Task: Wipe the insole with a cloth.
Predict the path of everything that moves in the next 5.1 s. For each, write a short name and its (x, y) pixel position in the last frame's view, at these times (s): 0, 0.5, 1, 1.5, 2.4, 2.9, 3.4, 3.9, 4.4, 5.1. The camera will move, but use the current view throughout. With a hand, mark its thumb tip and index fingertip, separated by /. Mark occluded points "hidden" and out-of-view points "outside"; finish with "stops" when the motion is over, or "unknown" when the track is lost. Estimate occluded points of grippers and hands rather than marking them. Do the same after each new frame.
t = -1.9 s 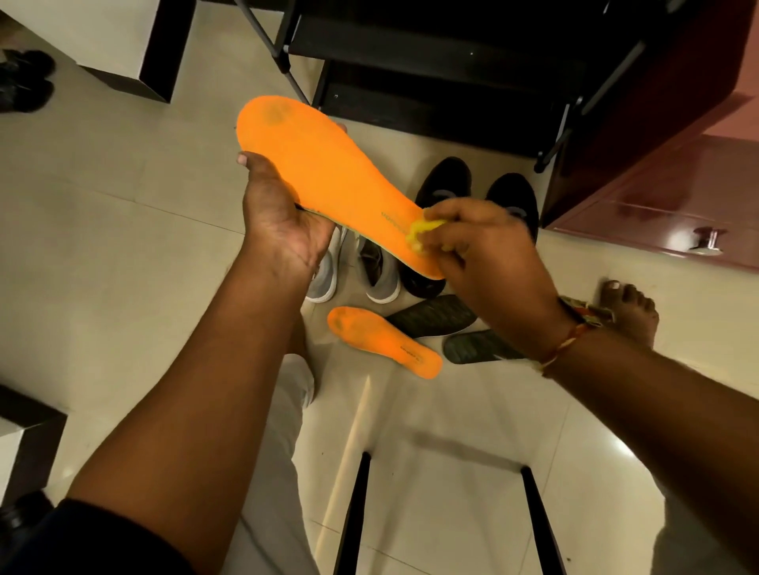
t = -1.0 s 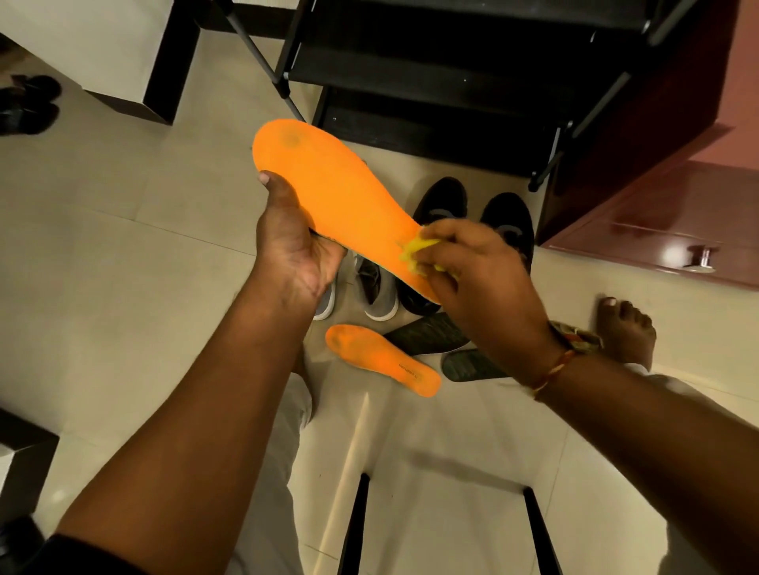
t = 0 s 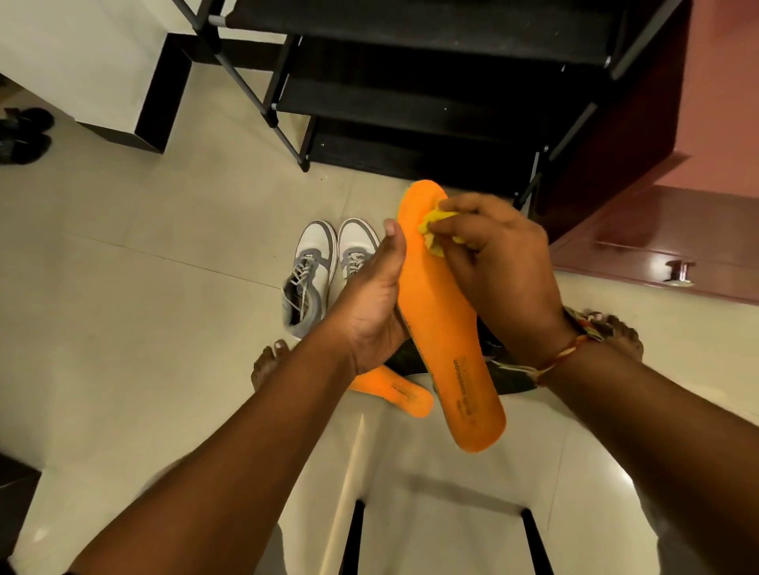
orange insole: (445, 314) (446, 317) (426, 324) (396, 300) (310, 340) (346, 390) (364, 416) stops
dark green insole: (407, 360) (407, 360) (407, 360) (407, 360) (407, 360) (407, 360) (407, 360) (435, 368) (435, 379) (425, 349)
yellow cloth: (436, 228) (452, 216) (448, 221) (406, 266) (438, 354) (428, 413) (430, 414) (453, 400) (452, 396) (462, 284)
left hand: (394, 226)/(437, 234) (438, 273)/(445, 240) (416, 254)/(434, 236) (344, 208)/(392, 224) (268, 275)/(286, 276) unknown
right hand: (444, 239)/(433, 225) (458, 221)/(450, 207) (451, 225)/(445, 215) (415, 275)/(404, 266) (434, 347)/(430, 338) (424, 409)/(422, 403) (425, 410)/(427, 404) (449, 392)/(453, 389) (450, 390)/(452, 388) (468, 275)/(460, 262)

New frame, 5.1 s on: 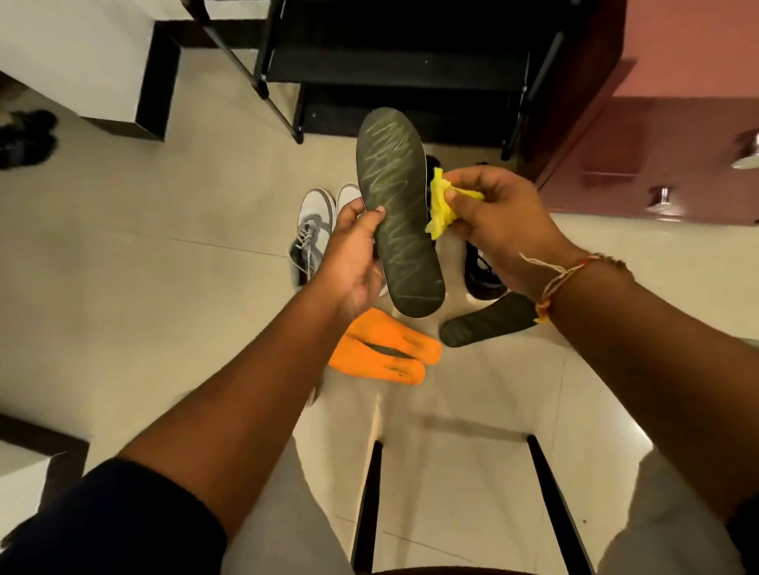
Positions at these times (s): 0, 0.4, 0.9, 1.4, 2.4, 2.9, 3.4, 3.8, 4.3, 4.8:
dark green insole: (400, 213) (390, 176) (395, 136) (364, 132) (363, 120) (374, 105) (405, 117) (409, 149) (399, 168) (381, 154)
yellow cloth: (444, 203) (416, 200) (417, 181) (371, 215) (366, 226) (397, 192) (422, 165) (433, 159) (415, 181) (383, 212)
left hand: (384, 212)/(387, 200) (369, 188)/(418, 190) (390, 171)/(429, 175) (351, 162)/(416, 169) (339, 147)/(397, 155) (347, 149)/(404, 157) (380, 164)/(433, 173) (400, 173)/(442, 176) (380, 164)/(438, 166) (353, 161)/(424, 174)
right hand: (448, 193)/(441, 184) (416, 186)/(412, 174) (424, 181)/(413, 163) (382, 226)/(370, 220) (386, 226)/(365, 221) (412, 196)/(394, 193) (439, 166)/(419, 161) (440, 155)/(432, 147) (429, 183)/(412, 163) (396, 232)/(385, 218)

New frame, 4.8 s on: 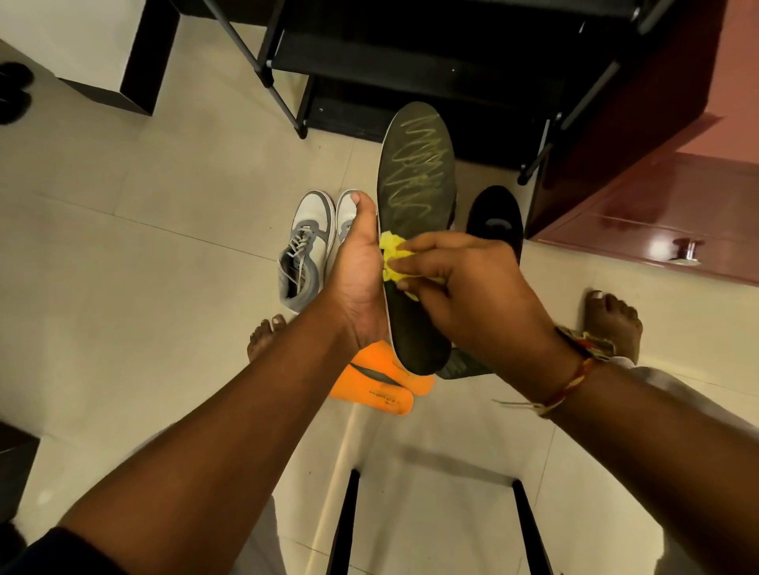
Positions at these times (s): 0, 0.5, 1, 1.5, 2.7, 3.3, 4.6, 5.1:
dark green insole: (415, 228) (453, 266) (455, 276) (443, 309) (438, 296) (430, 279) (435, 291) (431, 282)
yellow cloth: (395, 256) (479, 171) (500, 156) (483, 190) (463, 204) (463, 197) (476, 179) (496, 184)
left hand: (365, 190)/(448, 217) (422, 212)/(489, 254) (429, 211)/(500, 262) (455, 272)/(468, 239) (447, 285)/(464, 226) (434, 270)/(447, 202) (442, 280)/(459, 221) (436, 265)/(446, 199)
right hand: (409, 283)/(397, 263) (492, 188)/(479, 177) (513, 175)/(499, 167) (478, 192)/(486, 152) (471, 199)/(462, 191) (473, 205)/(462, 198) (480, 187)/(474, 176) (501, 176)/(502, 161)

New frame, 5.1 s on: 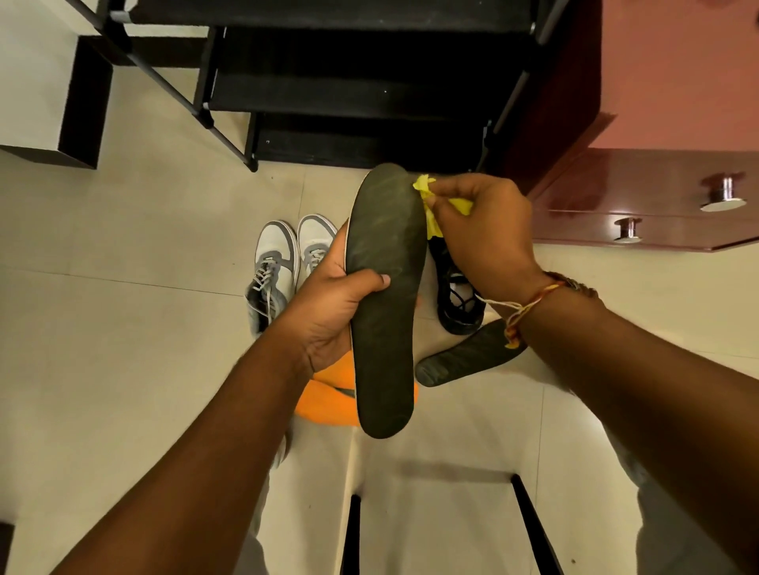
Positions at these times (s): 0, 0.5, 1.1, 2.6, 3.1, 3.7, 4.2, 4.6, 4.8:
dark green insole: (385, 301) (388, 301) (356, 289) (352, 243) (329, 243) (330, 253) (356, 273) (367, 277) (361, 272)
yellow cloth: (432, 199) (409, 186) (381, 235) (327, 283) (345, 260) (343, 261) (344, 251) (352, 252) (339, 266)
left hand: (387, 284)/(387, 219) (368, 232)/(409, 237) (358, 226)/(390, 224) (326, 214)/(372, 213) (300, 213)/(359, 213) (301, 218)/(355, 214) (322, 218)/(371, 212) (332, 217)/(385, 221) (322, 210)/(379, 216)
right hand: (434, 191)/(433, 177) (420, 192)/(409, 176) (402, 240)/(372, 202) (345, 292)/(321, 280) (357, 271)/(344, 262) (354, 273)/(343, 262) (357, 269)/(343, 236) (356, 264)/(353, 242) (356, 276)/(335, 256)

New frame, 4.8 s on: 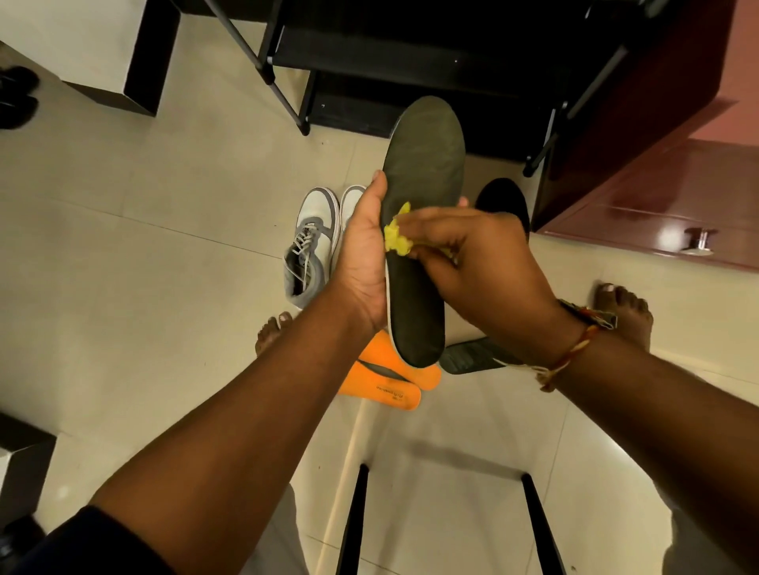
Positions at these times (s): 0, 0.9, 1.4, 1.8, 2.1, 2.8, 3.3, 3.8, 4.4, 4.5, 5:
dark green insole: (415, 243) (417, 214) (446, 236) (424, 266) (429, 261) (435, 273) (438, 274) (435, 277) (426, 260) (426, 256) (400, 223)
yellow cloth: (398, 232) (393, 257) (504, 143) (427, 215) (414, 234) (431, 203) (503, 152) (457, 174) (489, 167) (464, 183) (397, 255)
left hand: (387, 173)/(442, 188) (386, 170)/(450, 189) (432, 190)/(455, 186) (403, 190)/(462, 193) (391, 172)/(470, 192) (414, 189)/(471, 197) (430, 187)/(482, 213) (432, 190)/(480, 218) (405, 167)/(464, 196) (390, 166)/(456, 190) (336, 156)/(418, 168)
right hand: (414, 245)/(396, 222) (419, 256)/(398, 248) (518, 150)/(512, 128) (439, 226)/(427, 194) (436, 237)/(417, 217) (451, 212)/(437, 190) (516, 151)/(505, 131) (479, 178)/(465, 157) (500, 166)/(489, 153) (481, 184)/(469, 171) (415, 259)/(399, 244)

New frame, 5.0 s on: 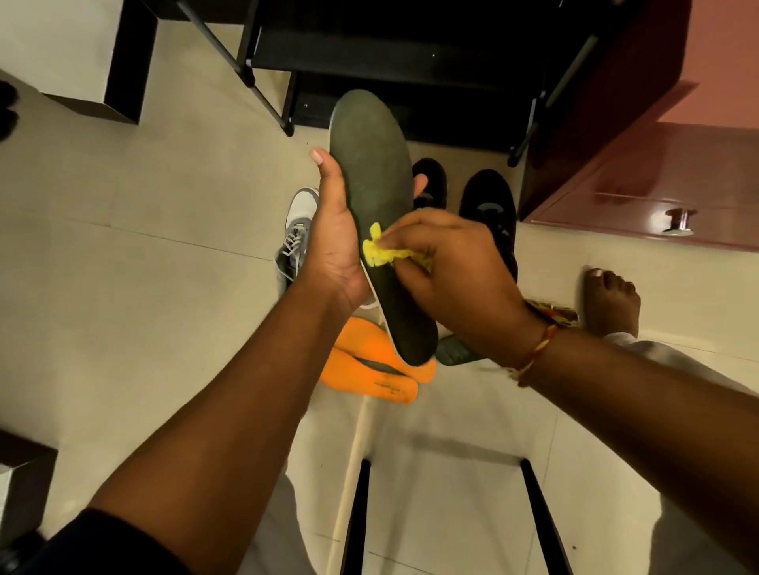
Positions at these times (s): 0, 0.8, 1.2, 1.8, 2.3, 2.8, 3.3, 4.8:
dark green insole: (382, 219) (369, 260) (436, 343) (448, 316) (426, 344) stops
dark green insole: (459, 351) (459, 351) (459, 351) (459, 351) (532, 320) outside (578, 290) (394, 165)
yellow cloth: (381, 250) (455, 295) (486, 319) (485, 349) (491, 357) (511, 337) (482, 233) (395, 240)
left hand: (314, 156)/(397, 164) (360, 229)/(361, 220) (424, 325)/(417, 323) (432, 333)/(416, 317) (465, 354)/(458, 334) (493, 342)/(482, 343) (455, 231)/(483, 238) (368, 159)/(459, 181)
right hand: (399, 254)/(381, 239) (464, 296)/(454, 285) (490, 316)/(488, 317) (484, 343)/(488, 351) (489, 349)/(495, 360) (503, 332)/(507, 324) (500, 234)/(481, 211) (414, 256)/(392, 241)

